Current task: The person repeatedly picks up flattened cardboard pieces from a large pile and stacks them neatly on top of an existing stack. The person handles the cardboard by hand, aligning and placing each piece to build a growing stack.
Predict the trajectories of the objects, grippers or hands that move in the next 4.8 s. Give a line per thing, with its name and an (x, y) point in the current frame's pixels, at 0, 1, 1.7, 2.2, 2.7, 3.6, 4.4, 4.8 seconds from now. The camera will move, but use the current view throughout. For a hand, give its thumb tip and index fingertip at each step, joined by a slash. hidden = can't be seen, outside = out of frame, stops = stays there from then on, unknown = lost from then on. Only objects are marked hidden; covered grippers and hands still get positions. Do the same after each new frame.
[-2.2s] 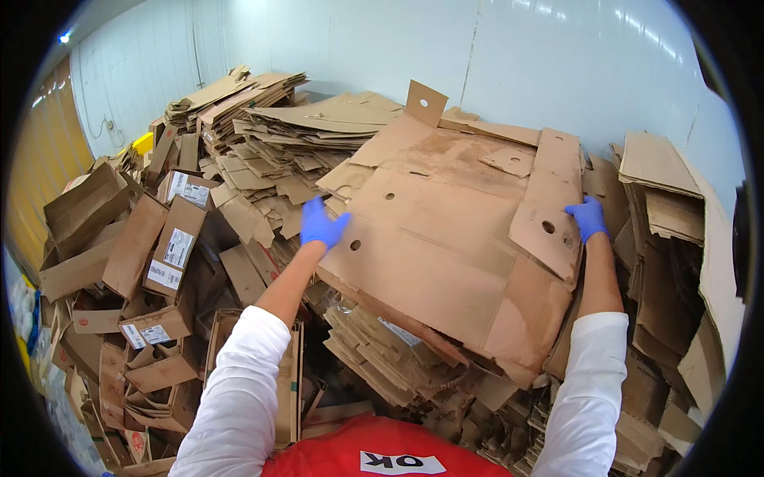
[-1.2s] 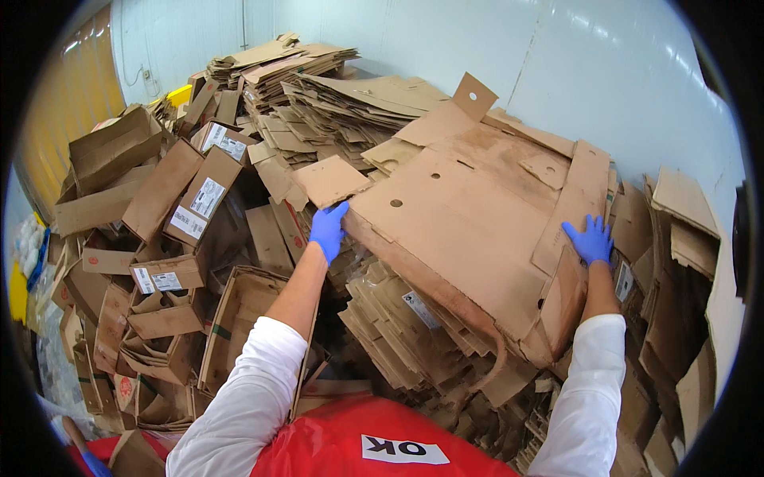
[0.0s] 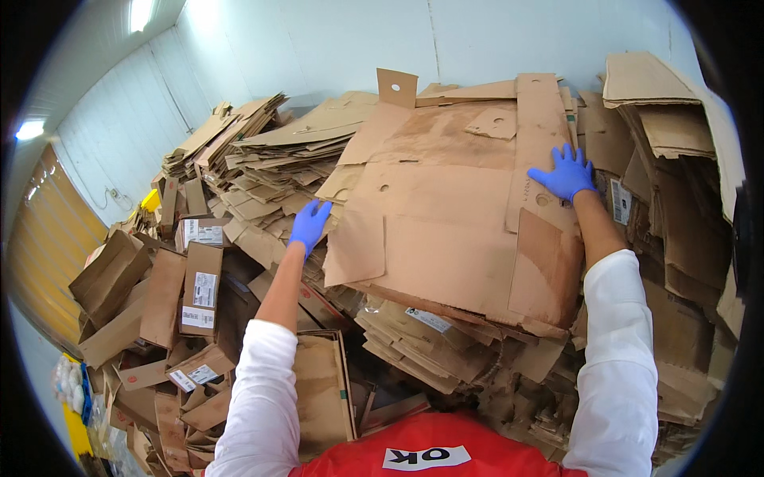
large stained flattened cardboard box: (448, 197) (468, 203) (471, 201) (472, 201) (472, 198) (473, 195) (454, 192) (452, 185)
left hand: (330, 205)/(318, 200) (369, 149)/(373, 144) (411, 139)/(392, 133) (407, 153)/(404, 153) (385, 156)/(384, 157) (426, 175)/(403, 159) stops
right hand: (533, 174)/(558, 150) (531, 176)/(558, 153) (532, 177)/(558, 152) (532, 177)/(557, 153) (531, 179)/(556, 152) (536, 144)/(554, 137) (415, 65)/(412, 57) (399, 49)/(395, 46)

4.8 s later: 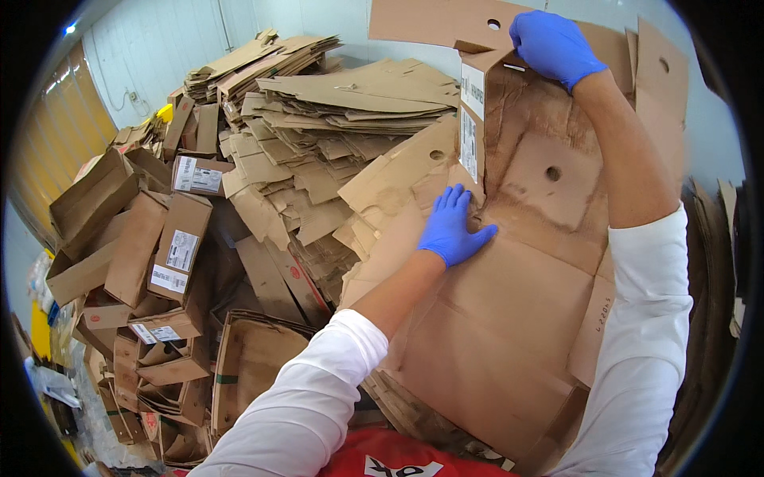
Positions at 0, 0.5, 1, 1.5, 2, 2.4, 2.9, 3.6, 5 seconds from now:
large stained flattened cardboard box: (519, 256) (518, 267) (511, 264) (499, 261) (499, 257) (509, 272) (489, 294) (512, 256) (520, 211)
left hand: (491, 229)/(463, 189) (486, 227)/(460, 187) (483, 226)/(472, 193) (483, 223)/(469, 194) (478, 223)/(463, 198) (472, 212)/(454, 185) (319, 313)/(332, 315) (376, 258)/(377, 250) (418, 222)/(413, 221)
right hand: (526, 44)/(522, 38) (552, 49)/(531, 37) (579, 111)/(569, 95) (477, 126)/(489, 103) (503, 151)/(514, 143) (605, 214)/(609, 196) (628, 301)/(644, 300) (644, 277)/(644, 281) (600, 267)/(638, 265)

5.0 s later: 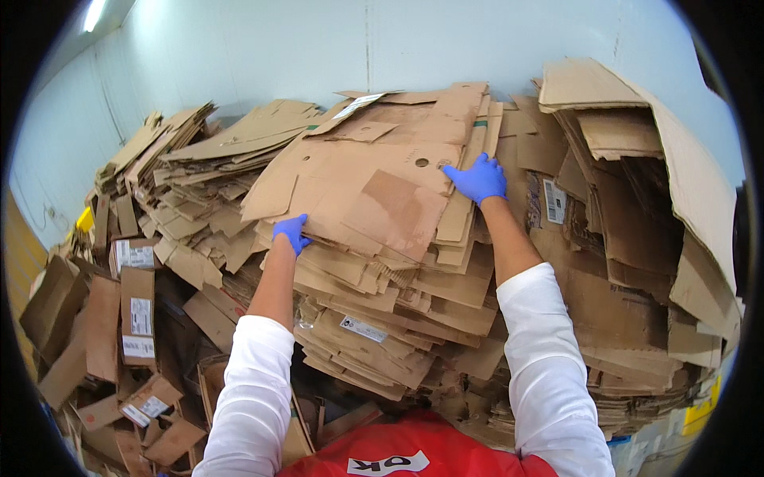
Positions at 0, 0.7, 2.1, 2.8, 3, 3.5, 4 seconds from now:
large stained flattened cardboard box: (370, 167) (364, 162) (361, 161) (354, 168) (356, 169) (353, 171) (349, 175)
left hand: (306, 212)/(304, 215) (304, 218)/(295, 222) (303, 216)/(283, 225) (305, 216)/(285, 224) stops
right hand: (449, 172)/(489, 157) (454, 161)/(484, 149) (478, 148)/(480, 146) (518, 113)/(518, 114) (515, 122)/(518, 117) (455, 142)/(466, 150) (479, 141)/(480, 150)

